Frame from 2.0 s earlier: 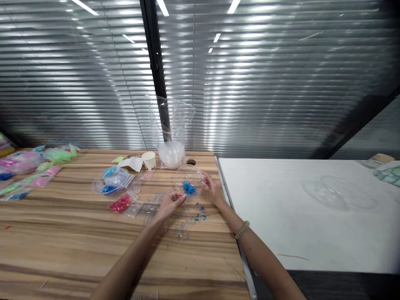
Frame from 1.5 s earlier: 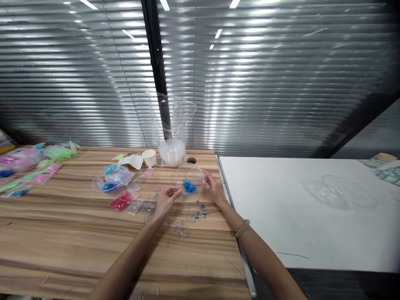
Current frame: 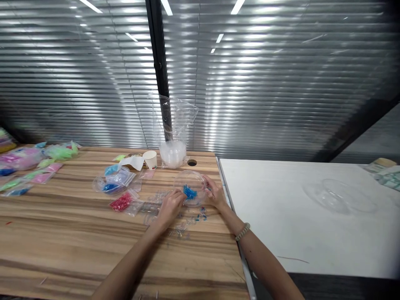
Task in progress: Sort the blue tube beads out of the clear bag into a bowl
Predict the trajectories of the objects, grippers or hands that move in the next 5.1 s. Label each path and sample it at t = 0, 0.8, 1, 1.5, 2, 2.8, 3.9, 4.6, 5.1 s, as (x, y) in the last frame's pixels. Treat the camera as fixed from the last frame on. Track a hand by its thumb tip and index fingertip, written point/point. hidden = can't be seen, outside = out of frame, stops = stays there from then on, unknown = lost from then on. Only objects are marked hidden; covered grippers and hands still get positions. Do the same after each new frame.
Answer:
left hand: (185, 199)/(188, 200) (183, 198)/(187, 198) (183, 198)/(187, 199) (184, 199)/(191, 198) (180, 197)/(188, 192) (181, 197)/(185, 198) (184, 197)/(188, 195) (202, 222)/(210, 220) (204, 227)/(212, 221)

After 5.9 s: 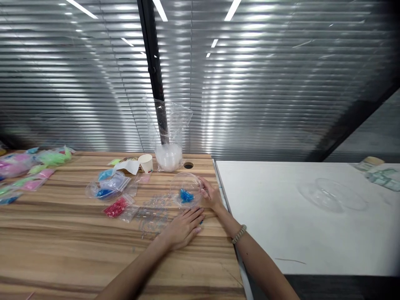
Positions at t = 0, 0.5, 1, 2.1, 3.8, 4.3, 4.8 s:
clear plastic bowl with blue beads: (186, 190) (186, 190) (185, 191) (199, 178) hidden (190, 187) hidden
left hand: (201, 231)/(206, 217) (199, 228)/(204, 214) (199, 229)/(204, 214) (192, 214)/(192, 207) (193, 219)/(193, 216) (195, 220)/(194, 217) (194, 217)/(195, 219)
right hand: (202, 188)/(198, 178) (201, 188)/(197, 178) (202, 189)/(197, 178) (216, 180)/(205, 180) unknown

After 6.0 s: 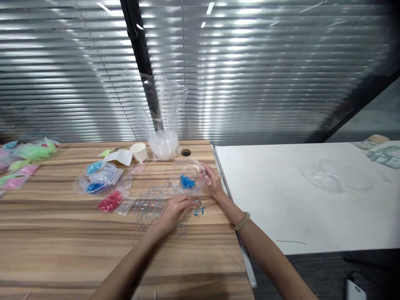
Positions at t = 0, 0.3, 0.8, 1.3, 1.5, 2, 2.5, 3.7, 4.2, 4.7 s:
left hand: (193, 205)/(197, 205) (199, 216)/(201, 214) (193, 210)/(195, 214) (191, 206)/(194, 210) (189, 205)/(192, 209) (183, 195)/(185, 198) (181, 195)/(187, 191) (195, 207)/(199, 202) stops

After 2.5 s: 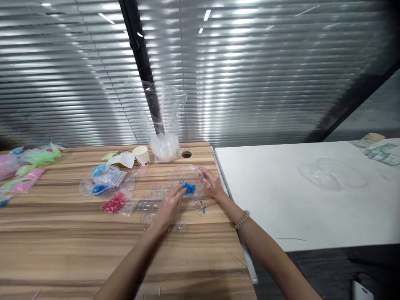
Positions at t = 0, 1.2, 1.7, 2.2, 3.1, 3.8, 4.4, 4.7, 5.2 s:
left hand: (183, 195)/(189, 192) (197, 207)/(201, 202) (199, 210)/(201, 203) (198, 208)/(201, 203) (192, 209)/(202, 203) (191, 203)/(200, 196) (190, 201)/(195, 189) (194, 208)/(203, 201) (201, 223)/(208, 208)

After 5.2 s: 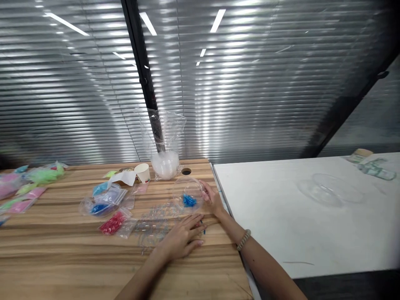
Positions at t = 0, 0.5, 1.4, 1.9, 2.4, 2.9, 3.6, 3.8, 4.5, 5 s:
left hand: (202, 244)/(209, 227) (203, 245)/(209, 228) (203, 245)/(209, 231) (204, 246)/(209, 232) (203, 246)/(209, 233) (199, 238)/(204, 241) (195, 235)/(201, 229) (199, 238)/(203, 232) (197, 233)/(201, 229) (199, 235)/(205, 232)

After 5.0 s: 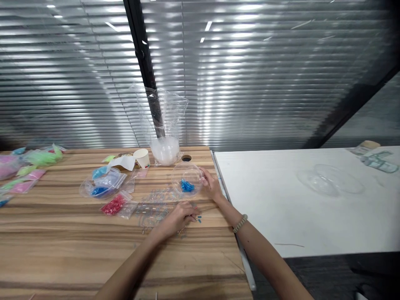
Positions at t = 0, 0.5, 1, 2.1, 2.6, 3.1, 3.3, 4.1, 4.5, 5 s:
left hand: (197, 217)/(203, 215) (198, 219)/(200, 220) (199, 219)/(197, 224) (193, 210)/(192, 214) stops

